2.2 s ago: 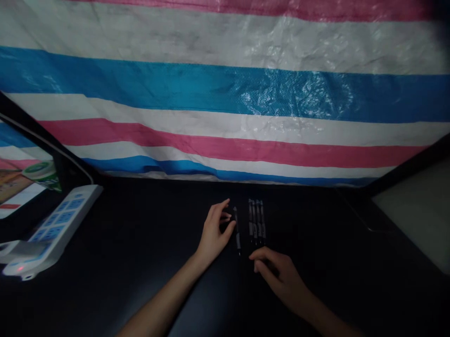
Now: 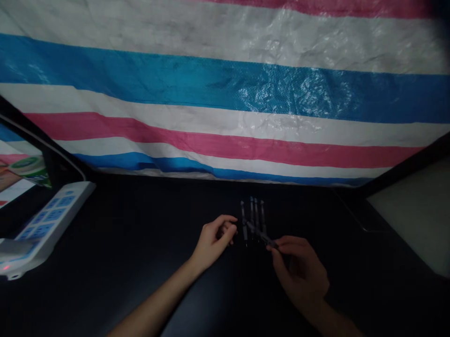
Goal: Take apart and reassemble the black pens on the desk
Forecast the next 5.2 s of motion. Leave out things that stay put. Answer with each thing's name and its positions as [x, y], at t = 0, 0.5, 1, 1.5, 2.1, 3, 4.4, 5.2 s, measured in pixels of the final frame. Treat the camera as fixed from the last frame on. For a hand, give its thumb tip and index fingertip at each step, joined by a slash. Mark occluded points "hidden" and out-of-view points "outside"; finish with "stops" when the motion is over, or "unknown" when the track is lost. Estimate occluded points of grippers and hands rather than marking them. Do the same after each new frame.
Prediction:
black retractable pen: [261, 235] [262, 237] [253, 241] [265, 249] [235, 247] [238, 249] [231, 248] [231, 246]
left hand: [235, 226]/[238, 223] [237, 226]/[240, 230] [235, 224]/[237, 229] [236, 224]/[237, 228] [232, 221]/[236, 226] [237, 225]/[238, 230] [226, 215]/[229, 219] [223, 212]/[225, 217]
right hand: [275, 250]/[279, 252] [273, 249]/[274, 252] [267, 255]/[268, 261] [280, 262]/[282, 266] [249, 257]/[236, 258] [244, 258]/[239, 273] [240, 294]/[248, 285] [239, 291]/[248, 284]

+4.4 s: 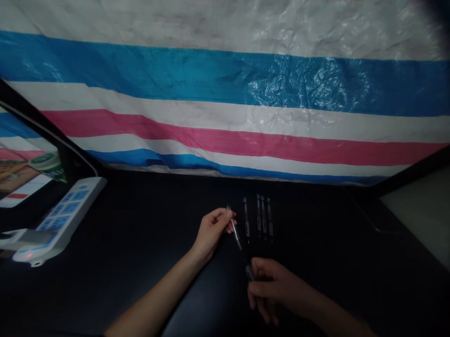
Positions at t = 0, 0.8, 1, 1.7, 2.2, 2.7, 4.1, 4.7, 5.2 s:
black retractable pen: [239, 243] [239, 241] [239, 242] [245, 242] [245, 243] [244, 239] [247, 238] [242, 241] [241, 240]
left hand: [234, 211]/[236, 216] [231, 208]/[232, 213] [230, 209]/[232, 213] [245, 222]/[241, 229] [242, 221]/[241, 228] [241, 218]/[240, 224] [245, 224]/[247, 219] [246, 227]/[240, 207] [245, 226]/[239, 210]
right hand: [248, 289]/[255, 281] [247, 286]/[255, 280] [247, 285]/[256, 279] [249, 266]/[257, 270] [250, 260]/[251, 271] [249, 257]/[255, 266] [249, 260]/[252, 272] [253, 252]/[250, 260] [253, 254]/[250, 262]

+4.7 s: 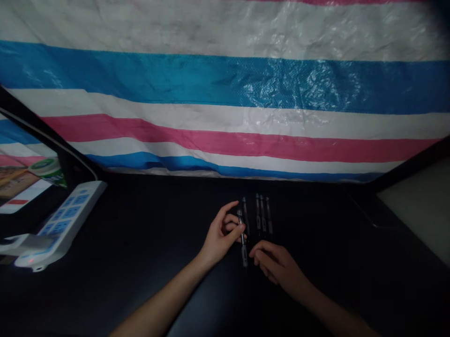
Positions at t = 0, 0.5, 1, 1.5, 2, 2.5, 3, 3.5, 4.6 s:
black retractable pen: [243, 240] [241, 239] [240, 238] [240, 237] [238, 236] [237, 222] [240, 225] [242, 216] [240, 213]
black retractable pen: [258, 216] [258, 216] [258, 216] [258, 216] [258, 216] [258, 216] [258, 216] [259, 213] [263, 225]
left hand: [245, 226]/[239, 207] [245, 225]/[239, 210] [244, 224]/[236, 206] [243, 222]/[235, 207] [240, 220]/[233, 206] [233, 214]/[227, 197] [247, 259]/[256, 226] [251, 245]/[255, 232] [248, 244]/[251, 237]
right hand: [253, 250]/[251, 259] [253, 252]/[250, 261] [253, 253]/[250, 260] [253, 253]/[250, 260] [252, 255]/[250, 261] [252, 254]/[250, 261] [267, 240]/[255, 232] [259, 236]/[251, 236] [277, 238]/[278, 238]

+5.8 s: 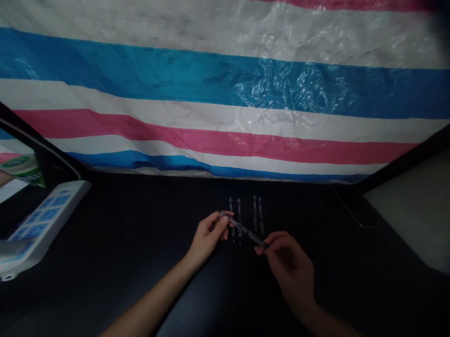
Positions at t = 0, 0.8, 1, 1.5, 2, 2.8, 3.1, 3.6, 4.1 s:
black retractable pen: [245, 230] [234, 245] [236, 246] [233, 245] [233, 247] [231, 245] stops
left hand: [229, 217]/[234, 216] [230, 222]/[230, 233] [233, 225]/[230, 236] [230, 220]/[229, 230] [231, 221]/[230, 230] [229, 218]/[227, 230] [218, 210]/[220, 222] [217, 209]/[219, 223] [223, 217]/[222, 231]
right hand: [270, 249]/[272, 253] [238, 267]/[242, 279] [235, 277]/[247, 273] [240, 262]/[236, 272] [241, 262]/[236, 271] [237, 284]/[237, 279] [238, 304]/[242, 287] [238, 307]/[242, 289] [237, 289]/[244, 278]

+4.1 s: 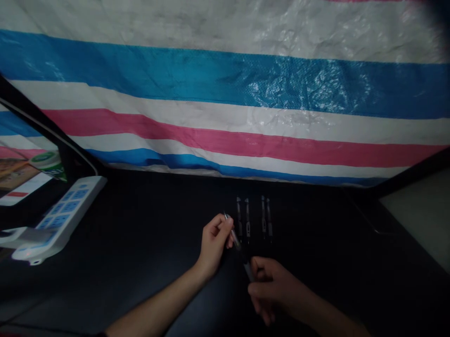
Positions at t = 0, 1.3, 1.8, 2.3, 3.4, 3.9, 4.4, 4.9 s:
black retractable pen: [239, 248] [239, 247] [239, 245] [240, 247] [238, 238] [237, 236] [235, 236] [231, 237]
left hand: [232, 217]/[231, 231] [231, 221]/[234, 232] [232, 221]/[233, 233] [233, 222]/[233, 233] [242, 225]/[235, 204] [239, 220]/[232, 206] [236, 217]/[228, 204] [232, 214]/[226, 204]
right hand: [246, 289]/[252, 279] [250, 260]/[246, 272] [246, 267]/[249, 270] [248, 260]/[245, 273] [254, 251]/[246, 258] [252, 253]/[247, 262] [251, 256]/[247, 264] [251, 257]/[247, 264]

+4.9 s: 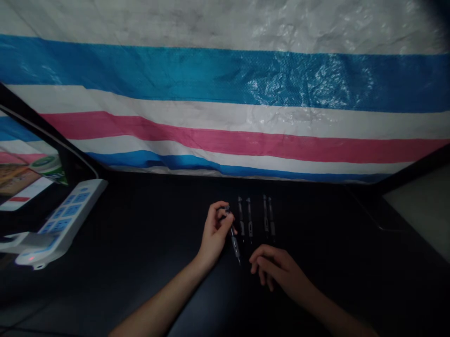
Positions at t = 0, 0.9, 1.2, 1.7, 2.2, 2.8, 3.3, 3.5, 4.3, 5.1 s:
black retractable pen: [233, 238] [234, 236] [233, 237] [230, 221] [238, 215] [243, 214] stops
black retractable pen: [266, 217] [266, 217] [266, 217] [266, 217] [266, 217] [267, 217] [262, 224] [262, 225] [251, 242] [241, 253]
left hand: [234, 214]/[227, 205] [236, 216]/[226, 202] [236, 215]/[227, 203] [233, 213]/[225, 195] [251, 250]/[253, 217] [255, 246]/[257, 230] [254, 245]/[258, 231] [253, 245]/[258, 232] [238, 215]/[238, 207] [231, 225]/[238, 240]
right hand: [254, 258]/[250, 265] [254, 259]/[251, 265] [254, 258]/[250, 265] [254, 257]/[250, 264] [265, 249]/[258, 248] [265, 242]/[256, 238] [274, 247]/[261, 245] [274, 247]/[263, 246] [266, 268]/[270, 270] [249, 279]/[249, 295]

